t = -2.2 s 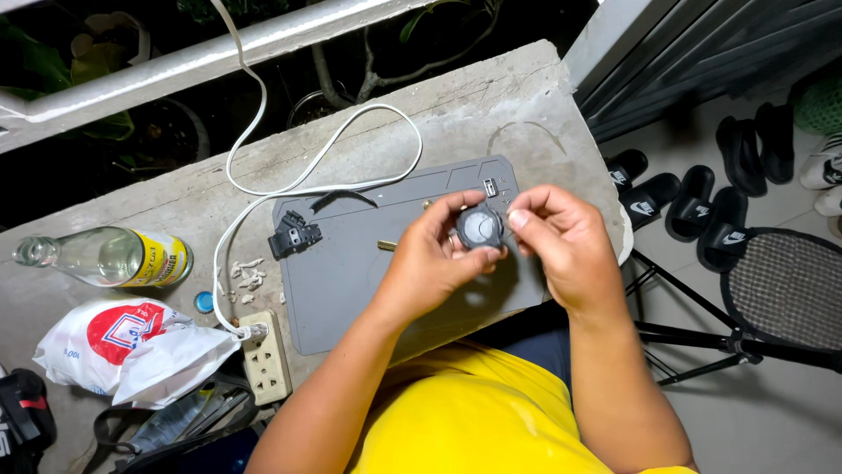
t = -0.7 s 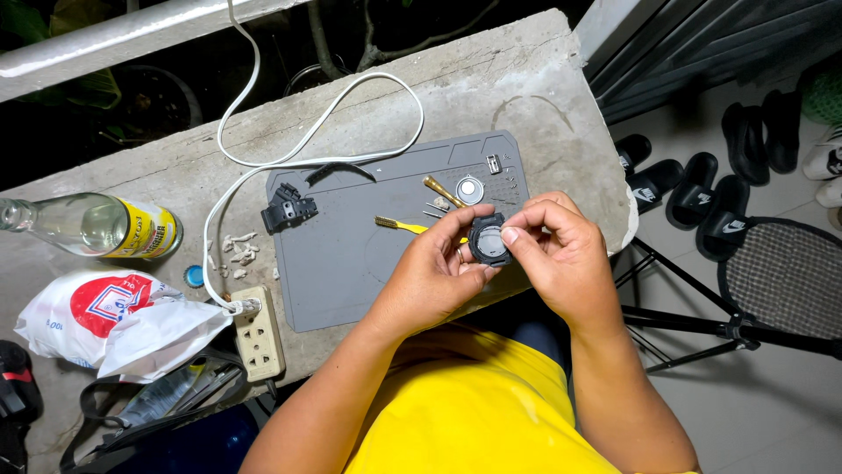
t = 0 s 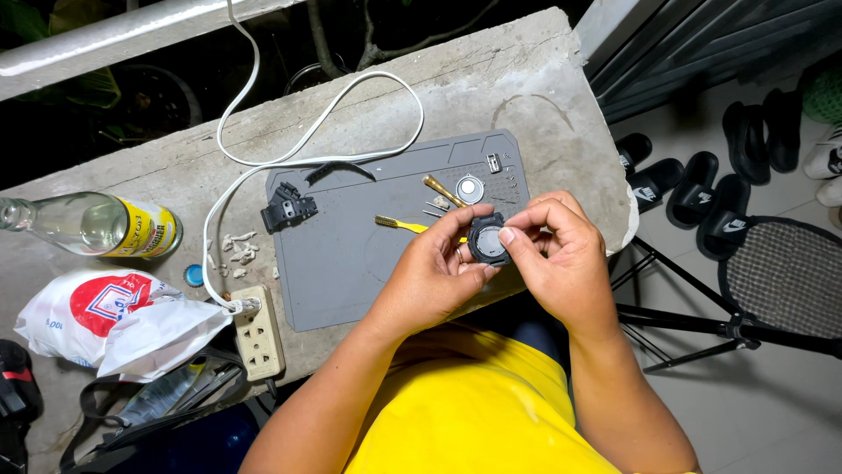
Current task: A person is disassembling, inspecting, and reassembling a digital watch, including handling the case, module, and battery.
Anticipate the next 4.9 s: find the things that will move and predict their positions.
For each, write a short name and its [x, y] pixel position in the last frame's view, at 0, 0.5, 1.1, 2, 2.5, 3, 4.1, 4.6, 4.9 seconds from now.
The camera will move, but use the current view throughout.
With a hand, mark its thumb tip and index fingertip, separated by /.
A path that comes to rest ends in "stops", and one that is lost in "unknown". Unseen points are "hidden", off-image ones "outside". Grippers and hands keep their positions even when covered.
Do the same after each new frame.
black digital watch case: [489, 241] [490, 242] [486, 246] [485, 253] [489, 251] [489, 253] [489, 259] stops
left hand: [491, 275]/[490, 208] [488, 266]/[489, 209] [474, 238]/[486, 212] [473, 232]/[485, 221] [491, 270]/[490, 216] [487, 272]/[488, 219] [476, 248]/[491, 224] [473, 249]/[489, 222] [479, 255]/[496, 224]
right hand: [507, 228]/[510, 225] [522, 222]/[516, 211] [514, 232]/[509, 222] [509, 237]/[501, 230] [517, 235]/[508, 227] [516, 247]/[509, 232] [507, 264]/[506, 232] stops

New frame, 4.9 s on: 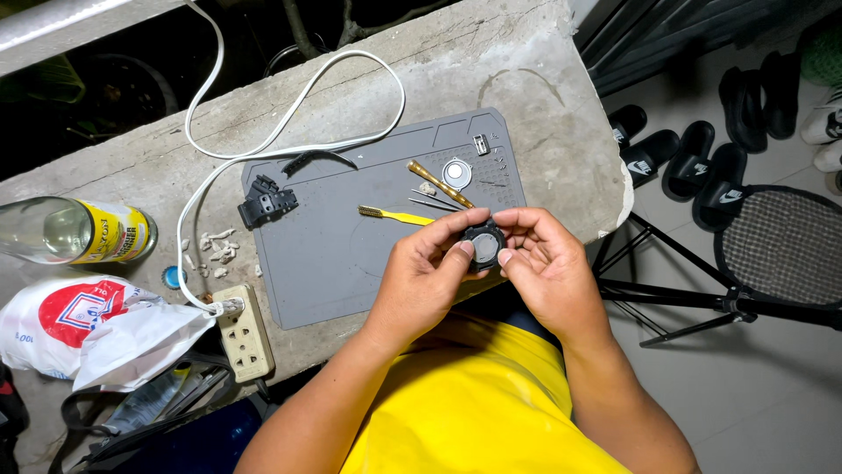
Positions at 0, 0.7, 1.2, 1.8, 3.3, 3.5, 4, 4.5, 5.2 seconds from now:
black digital watch case: [483, 246] [482, 247] [481, 249] [478, 250] [473, 255] [470, 248] [469, 187] [456, 184] [464, 185]
left hand: [467, 245]/[484, 211] [469, 246]/[486, 213] [467, 244]/[483, 213] [465, 247]/[481, 219] [456, 240]/[473, 222] [454, 233]/[470, 217] [445, 180]/[457, 158] [438, 190]/[446, 150] [452, 206]/[457, 152]
right hand: [502, 255]/[497, 218] [501, 256]/[498, 215] [501, 253]/[497, 215] [496, 260]/[495, 221] [494, 236]/[486, 225] [487, 230]/[480, 217] [493, 168]/[483, 156] [478, 168]/[469, 150] [484, 190]/[481, 154]

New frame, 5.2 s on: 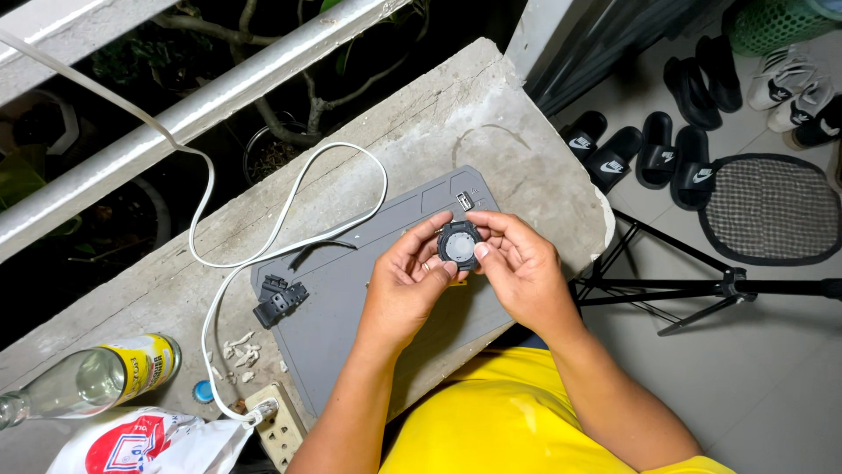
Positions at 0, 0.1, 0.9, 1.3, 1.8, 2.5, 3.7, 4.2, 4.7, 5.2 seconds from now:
black digital watch case: [459, 246] [459, 246] [458, 245] [456, 244] [457, 245] [458, 247] [433, 239] [433, 248] [429, 245] [427, 239]
left hand: [453, 267]/[446, 216] [452, 265]/[445, 216] [447, 259]/[443, 215] [452, 266]/[441, 217] [453, 263]/[444, 216] [450, 271]/[444, 221] [411, 240]/[413, 212] [411, 246]/[415, 219] [410, 242]/[414, 217] [407, 243]/[408, 215]
right hand: [478, 247]/[469, 216] [479, 247]/[469, 216] [472, 254]/[469, 215] [471, 253]/[467, 215] [477, 251]/[470, 216] [471, 253]/[456, 233] unknown

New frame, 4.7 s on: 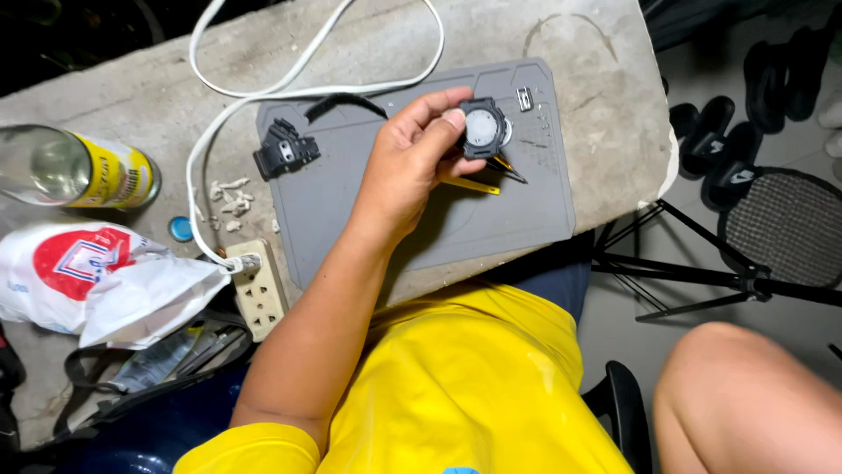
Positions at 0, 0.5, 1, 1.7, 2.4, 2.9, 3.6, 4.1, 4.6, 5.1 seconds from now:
black digital watch case: [482, 128] [478, 124] [465, 119] [468, 126] [469, 129] [474, 128] stops
round metal watch back cover: [505, 130] [505, 130] [510, 129] [516, 127] [518, 139] [520, 139] [516, 142] [508, 142] [503, 131] [513, 127]
left hand: [462, 115]/[472, 91] [454, 120]/[462, 90] [439, 121]/[448, 88] [442, 127]/[452, 95] [447, 127]/[455, 100] [451, 125]/[460, 95] [450, 127]/[460, 98] [452, 127]/[462, 96] [463, 149]/[467, 94] [463, 149]/[471, 96]

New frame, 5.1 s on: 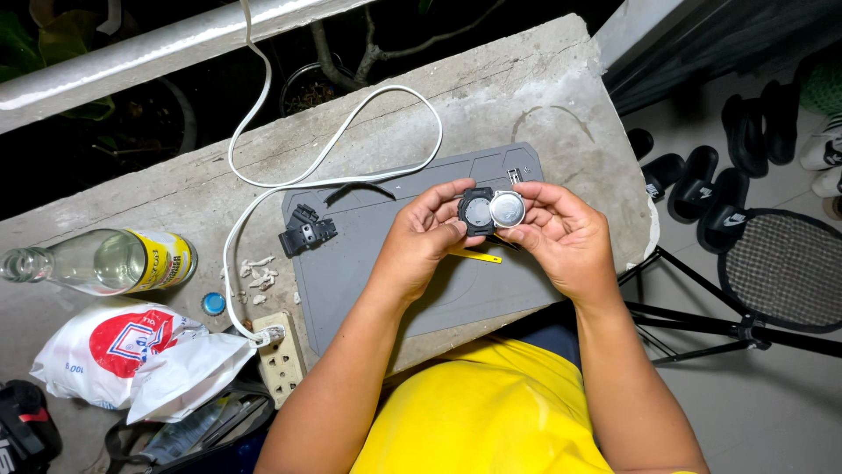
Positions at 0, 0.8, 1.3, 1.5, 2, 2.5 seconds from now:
round metal watch back cover: [507, 209] [483, 216] [483, 217] [481, 218] [483, 222] [486, 224]
right hand: [505, 229]/[517, 187] [484, 236]/[492, 193] [485, 236]/[492, 192] [488, 235]/[494, 193] [493, 226]/[492, 196] [496, 218]/[504, 196]

